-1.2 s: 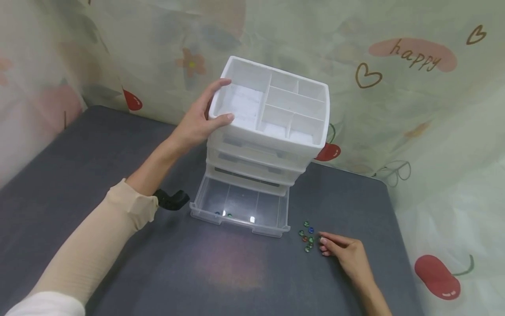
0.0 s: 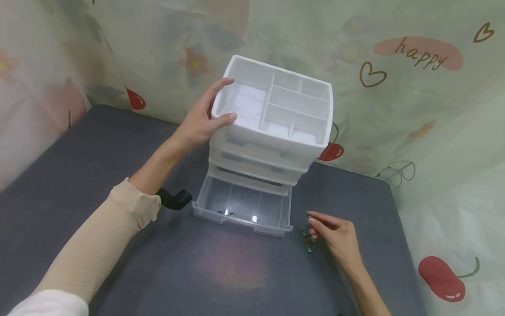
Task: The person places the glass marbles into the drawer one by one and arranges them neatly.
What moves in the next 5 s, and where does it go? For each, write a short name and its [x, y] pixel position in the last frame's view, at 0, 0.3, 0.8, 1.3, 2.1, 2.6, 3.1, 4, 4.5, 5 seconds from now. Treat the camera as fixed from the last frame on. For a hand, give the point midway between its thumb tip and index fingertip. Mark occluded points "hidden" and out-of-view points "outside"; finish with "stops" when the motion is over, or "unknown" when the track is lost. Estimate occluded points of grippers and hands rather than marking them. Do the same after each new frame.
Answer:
green glass marble: [308, 217] [299, 210] [284, 201] [268, 190] [240, 182] [229, 187] [228, 190] [227, 212] stops
right hand: [307, 214] [300, 209] [284, 201] [269, 191] [243, 183] [234, 186] [232, 189] [235, 186] [244, 187] [259, 189]

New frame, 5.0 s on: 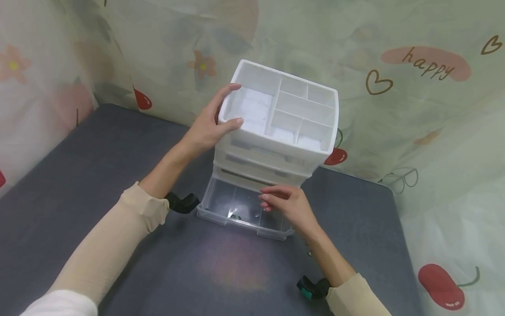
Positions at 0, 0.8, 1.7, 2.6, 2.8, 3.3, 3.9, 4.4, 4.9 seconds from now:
blue glass marble: [316, 234] [316, 234] [316, 234] [316, 234] [316, 233] [315, 230] [318, 223] [315, 215] [306, 208]
right hand: [263, 192] [300, 203] [316, 216] [313, 230] [313, 229] [314, 226] [317, 220] [314, 214] [306, 206]

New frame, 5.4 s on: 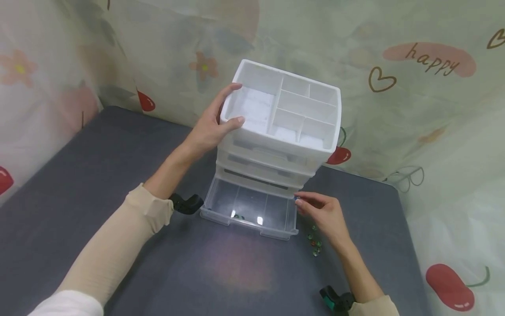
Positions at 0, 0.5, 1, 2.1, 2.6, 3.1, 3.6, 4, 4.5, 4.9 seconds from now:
blue glass marble: [296, 197] [280, 193] [258, 188] [237, 194] [236, 196] [229, 214] stops
right hand: [294, 198] [280, 193] [258, 189] [239, 193] [239, 193] [239, 193] [244, 192] [253, 193] [269, 193] [285, 195]

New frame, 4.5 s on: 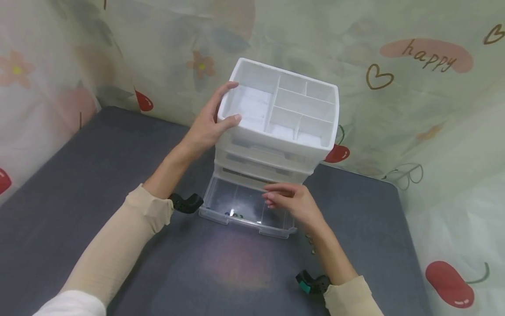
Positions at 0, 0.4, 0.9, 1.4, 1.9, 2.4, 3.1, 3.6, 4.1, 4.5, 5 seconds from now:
green glass marble: [313, 226] [313, 226] [313, 226] [313, 226] [313, 226] [313, 226] [312, 222] [313, 216] [311, 211] [304, 205] [293, 200]
right hand: [267, 191] [283, 194] [297, 199] [309, 208] [314, 216] [312, 220] [311, 219] [312, 214] [310, 209] [304, 205] [292, 201]

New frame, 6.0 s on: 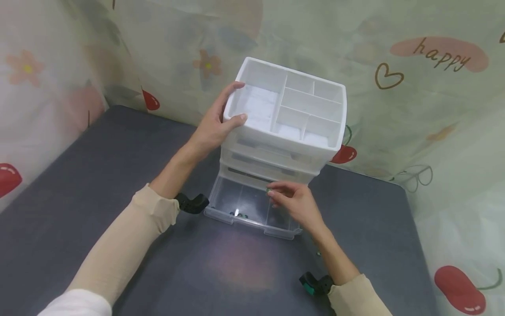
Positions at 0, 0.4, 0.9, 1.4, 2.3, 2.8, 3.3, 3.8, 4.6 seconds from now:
green glass marble: [268, 190] [255, 188] [243, 192] [238, 192] [232, 199] hidden hidden hidden hidden
right hand: [269, 190] [256, 189] [245, 191] [239, 190] [242, 189] [253, 188] [271, 194] [291, 199] [316, 216]

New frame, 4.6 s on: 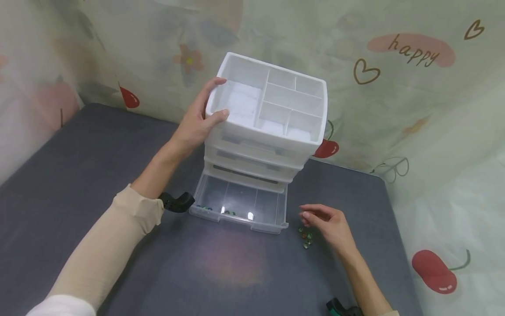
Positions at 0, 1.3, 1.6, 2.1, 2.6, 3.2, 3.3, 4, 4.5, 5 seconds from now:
green glass marble: [309, 236] [309, 236] [307, 234] [308, 232] [310, 223] [301, 213] [300, 213] [284, 203] [272, 196] [261, 192]
right hand: [301, 210] [307, 229] [306, 231] [308, 230] [311, 221] [301, 212] [299, 211] [284, 202] [273, 196] [261, 190]

